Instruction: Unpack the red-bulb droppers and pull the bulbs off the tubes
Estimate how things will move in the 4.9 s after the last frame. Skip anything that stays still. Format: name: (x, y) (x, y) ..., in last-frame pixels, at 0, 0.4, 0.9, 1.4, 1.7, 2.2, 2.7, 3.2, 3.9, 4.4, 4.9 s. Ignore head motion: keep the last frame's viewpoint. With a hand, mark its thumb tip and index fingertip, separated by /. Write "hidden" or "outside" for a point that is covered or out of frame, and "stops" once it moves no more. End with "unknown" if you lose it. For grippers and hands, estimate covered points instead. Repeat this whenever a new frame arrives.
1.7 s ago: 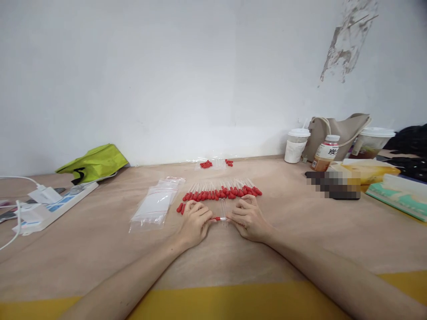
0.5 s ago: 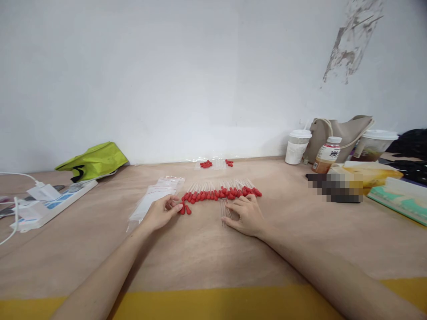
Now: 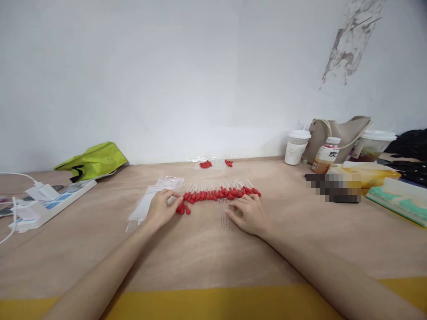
red rubber bulb: hidden hidden (209, 190) (210, 213) (213, 220) (217, 218) (216, 222) (183, 195) (175, 207) stops
clear dropper tube: hidden hidden hidden (223, 206) (226, 218) (227, 219) (225, 222) (233, 206) (226, 212) (226, 212) hidden
left hand: (183, 197)/(181, 198) (220, 200)/(219, 193) (211, 191)/(213, 192) (206, 216)/(209, 216) (207, 222)/(211, 222) (215, 219)/(218, 218) (212, 221)/(214, 224) (182, 199)/(186, 194) (176, 201)/(176, 205) (189, 200)/(188, 201) (228, 187)/(218, 193)
right hand: (228, 210)/(230, 208) (238, 205)/(238, 209) (238, 205)/(238, 210) (231, 214)/(227, 196) (228, 218)/(221, 212) (228, 218)/(226, 218) (229, 222)/(227, 223) (242, 205)/(238, 206) (225, 218)/(230, 211) (225, 220)/(228, 208) (243, 204)/(243, 204)

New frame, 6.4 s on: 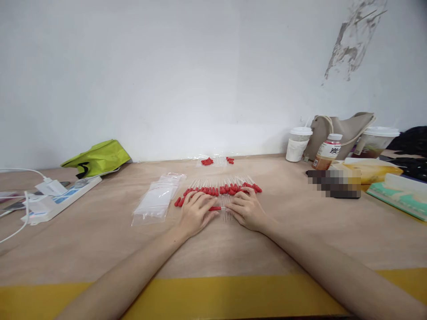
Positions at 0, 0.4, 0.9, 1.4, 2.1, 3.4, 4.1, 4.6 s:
red rubber bulb: (215, 208) (218, 211) (217, 213) (206, 208) (174, 196) (175, 200) stops
red rubber bulb: hidden hidden hidden hidden hidden (226, 189) (225, 181) (216, 210)
left hand: (216, 211)/(216, 204) (217, 212)/(216, 212) (215, 213)/(215, 216) (208, 210)/(210, 213) (176, 196)/(174, 195) (234, 194)/(231, 188) (228, 182)/(228, 177) (210, 214)/(212, 208)
right hand: (228, 209)/(226, 208) (229, 210)/(229, 211) (231, 211)/(231, 213) (239, 207)/(238, 210) (237, 201)/(235, 203) (237, 213)/(238, 199) (245, 197)/(245, 199) (231, 215)/(229, 203)

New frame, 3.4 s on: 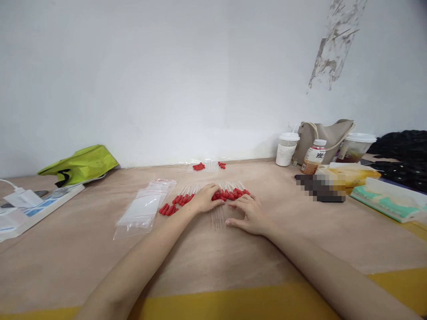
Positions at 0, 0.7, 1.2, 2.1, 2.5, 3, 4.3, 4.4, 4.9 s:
red rubber bulb: (217, 196) (215, 188) (205, 219) (208, 223) (208, 227) (178, 197) (167, 207) hidden hidden
clear dropper tube: hidden hidden (218, 217) (219, 223) (219, 225) (230, 202) (224, 215) hidden hidden
left hand: (225, 201)/(222, 195) (219, 188)/(218, 184) (199, 223)/(201, 217) (209, 226)/(210, 225) (206, 227)/(208, 231) (177, 202)/(181, 197) (171, 202)/(169, 204) (184, 202)/(180, 205) (219, 197)/(211, 198)
right hand: (227, 222)/(228, 206) (236, 204)/(236, 206) (221, 224)/(218, 211) (222, 223)/(218, 223) (223, 224)/(223, 228) (235, 205)/(231, 204) (231, 231)/(227, 206) (233, 232)/(227, 205) (229, 231)/(223, 205)

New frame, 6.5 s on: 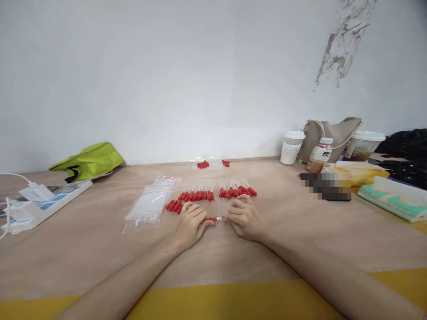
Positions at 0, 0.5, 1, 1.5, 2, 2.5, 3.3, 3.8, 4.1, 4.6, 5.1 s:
red rubber bulb: (212, 219) (198, 209) (164, 193) (169, 204) hidden hidden hidden hidden hidden hidden hidden
clear dropper tube: (223, 219) (230, 212) (235, 200) (230, 212) hidden hidden hidden hidden hidden hidden hidden
red rubber bulb: hidden hidden hidden hidden hidden (209, 194) (206, 214) (209, 216) (211, 220) (194, 206) (165, 196)
clear dropper tube: hidden hidden hidden hidden hidden hidden (222, 207) (222, 216) (223, 220) (229, 201) (233, 205)
left hand: (214, 220)/(210, 223) (203, 214)/(204, 217) (164, 196)/(164, 192) (172, 199)/(169, 202) (196, 199)/(194, 198) (214, 197)/(207, 195) (206, 218)/(202, 218) (213, 221)/(212, 216) (214, 221)/(209, 222) (192, 206)/(195, 206) (166, 197)/(162, 193)
right hand: (226, 218)/(224, 220) (233, 214)/(230, 216) (241, 203)/(239, 204) (230, 213)/(231, 208) (227, 221)/(229, 206) (234, 229)/(233, 207) (230, 218)/(233, 200) (226, 216)/(223, 216) (227, 219)/(225, 221) (239, 204)/(235, 205) (238, 203)/(234, 203)

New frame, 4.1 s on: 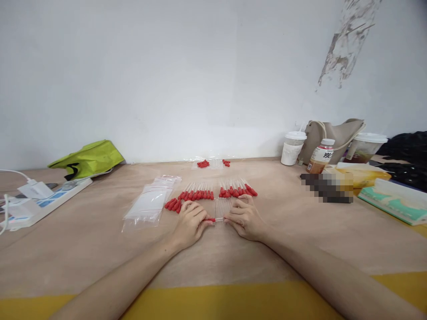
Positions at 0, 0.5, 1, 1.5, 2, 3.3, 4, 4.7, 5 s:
red rubber bulb: (211, 220) (194, 206) (164, 195) (172, 196) (172, 204) hidden hidden hidden hidden
clear dropper tube: (222, 220) (229, 201) (233, 205) hidden hidden hidden hidden hidden hidden
red rubber bulb: hidden hidden hidden hidden hidden (210, 212) (212, 218) (202, 213) (174, 189)
clear dropper tube: hidden hidden hidden hidden hidden (224, 210) (223, 218) (235, 200) (237, 200)
left hand: (213, 221)/(209, 222) (192, 206)/(195, 205) (165, 196)/(162, 192) (174, 198)/(170, 197) (176, 197)/(173, 197) (206, 214)/(206, 213) (213, 220)/(210, 221) (199, 214)/(203, 214) (173, 194)/(177, 188)
right hand: (226, 219)/(225, 221) (238, 204)/(235, 205) (238, 203)/(233, 203) (227, 215)/(230, 206) (228, 214)/(230, 203) (229, 213)/(224, 204) (227, 217)/(225, 219) (242, 202)/(238, 204) (243, 202)/(239, 202)

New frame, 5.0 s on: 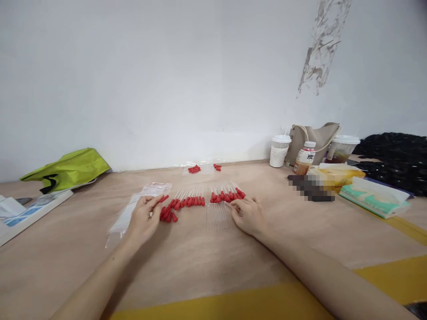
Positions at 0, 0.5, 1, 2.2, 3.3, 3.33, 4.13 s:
red rubber bulb: (163, 198) (154, 201) (156, 211) stops
clear dropper tube: (228, 205) (223, 217) hidden hidden hidden hidden hidden
red rubber bulb: hidden hidden hidden hidden (205, 226) (205, 226) (143, 196)
clear dropper tube: hidden hidden hidden hidden (216, 226) (215, 226) (230, 207)
left hand: (163, 203)/(167, 196) (156, 203)/(151, 201) (157, 205)/(156, 210) (190, 200)/(186, 203) (205, 228)/(203, 233) (205, 228)/(203, 233) (142, 199)/(142, 192)
right hand: (235, 207)/(231, 207) (223, 215)/(225, 211) (222, 214)/(225, 209) (232, 201)/(230, 204) (218, 225)/(217, 227) (218, 225)/(217, 228) (238, 209)/(236, 212)

